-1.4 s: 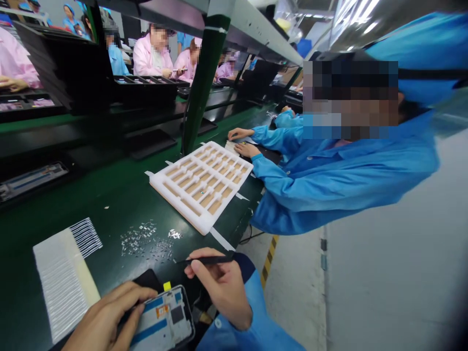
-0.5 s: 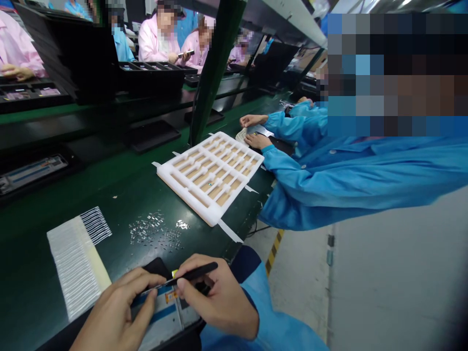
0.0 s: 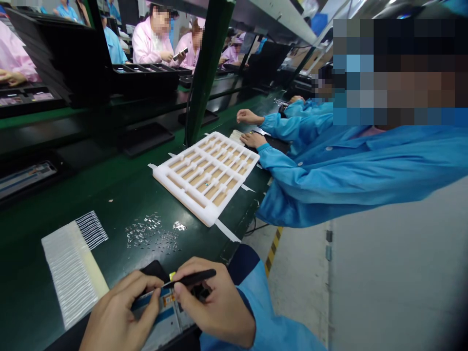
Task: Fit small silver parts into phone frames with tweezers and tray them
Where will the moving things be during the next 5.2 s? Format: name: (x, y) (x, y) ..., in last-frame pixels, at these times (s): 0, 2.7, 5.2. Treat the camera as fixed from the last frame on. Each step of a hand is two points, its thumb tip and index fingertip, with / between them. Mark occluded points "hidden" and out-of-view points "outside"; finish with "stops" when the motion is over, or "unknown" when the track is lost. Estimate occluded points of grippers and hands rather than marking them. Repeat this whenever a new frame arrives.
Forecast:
black tweezers: (190, 279) (184, 308) hidden
phone frame with blue strips: (159, 318) (158, 326) (109, 145)
left hand: (162, 290)/(166, 283) (146, 322)/(148, 293) (112, 144)/(105, 141)
right hand: (176, 284)/(170, 284) (183, 295)/(167, 301) unknown

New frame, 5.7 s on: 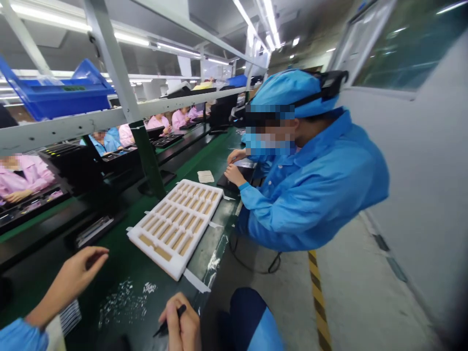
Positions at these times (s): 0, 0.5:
black tweezers: (171, 321) (170, 331)
left hand: (108, 257)/(105, 255) outside
right hand: (174, 304)/(159, 326) (172, 312)/(161, 337)

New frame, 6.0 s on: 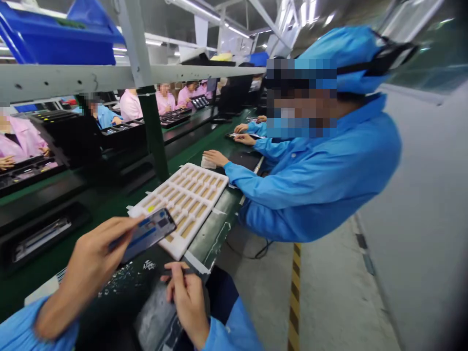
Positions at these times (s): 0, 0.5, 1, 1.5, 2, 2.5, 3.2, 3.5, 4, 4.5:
black tweezers: (178, 274) (167, 284) (165, 288) (134, 320) (136, 317) (137, 317) (136, 327) (135, 335) (134, 331) (151, 301)
phone frame with blue strips: (145, 235) (122, 295) outside outside outside outside outside outside outside outside
right hand: (174, 260)/(162, 269) (154, 285)/(156, 285) (151, 288)/(155, 288) (120, 330)/(116, 330) (121, 327)/(117, 331) (123, 323)/(117, 328) (122, 334)/(111, 328) (123, 338)/(110, 334) (122, 337)/(113, 336) (140, 302)/(133, 302)

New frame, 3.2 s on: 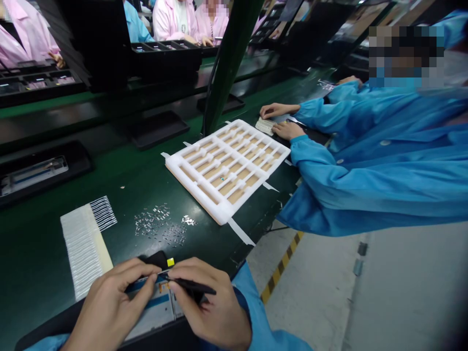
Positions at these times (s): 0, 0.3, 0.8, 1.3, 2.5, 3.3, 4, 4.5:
black tweezers: (192, 285) (189, 291) (188, 287) (210, 263) (193, 312) (172, 302) (172, 301) hidden
phone frame with blue strips: (152, 306) (151, 309) (147, 315) (147, 315) (141, 316) (148, 311) (150, 308) (152, 306)
left hand: (157, 277)/(162, 274) (148, 280)/(165, 262) (128, 258)/(130, 245) (101, 236)/(102, 231) (139, 293)/(139, 277) (134, 311)/(146, 289) (132, 313)/(147, 289) (139, 315)/(154, 282)
right hand: (173, 285)/(163, 279) (172, 289)/(161, 283) (173, 288)/(165, 286) (194, 260)/(187, 259) (177, 284)/(166, 286) (174, 277)/(171, 281) (174, 278)/(173, 284) (169, 288)/(164, 275)

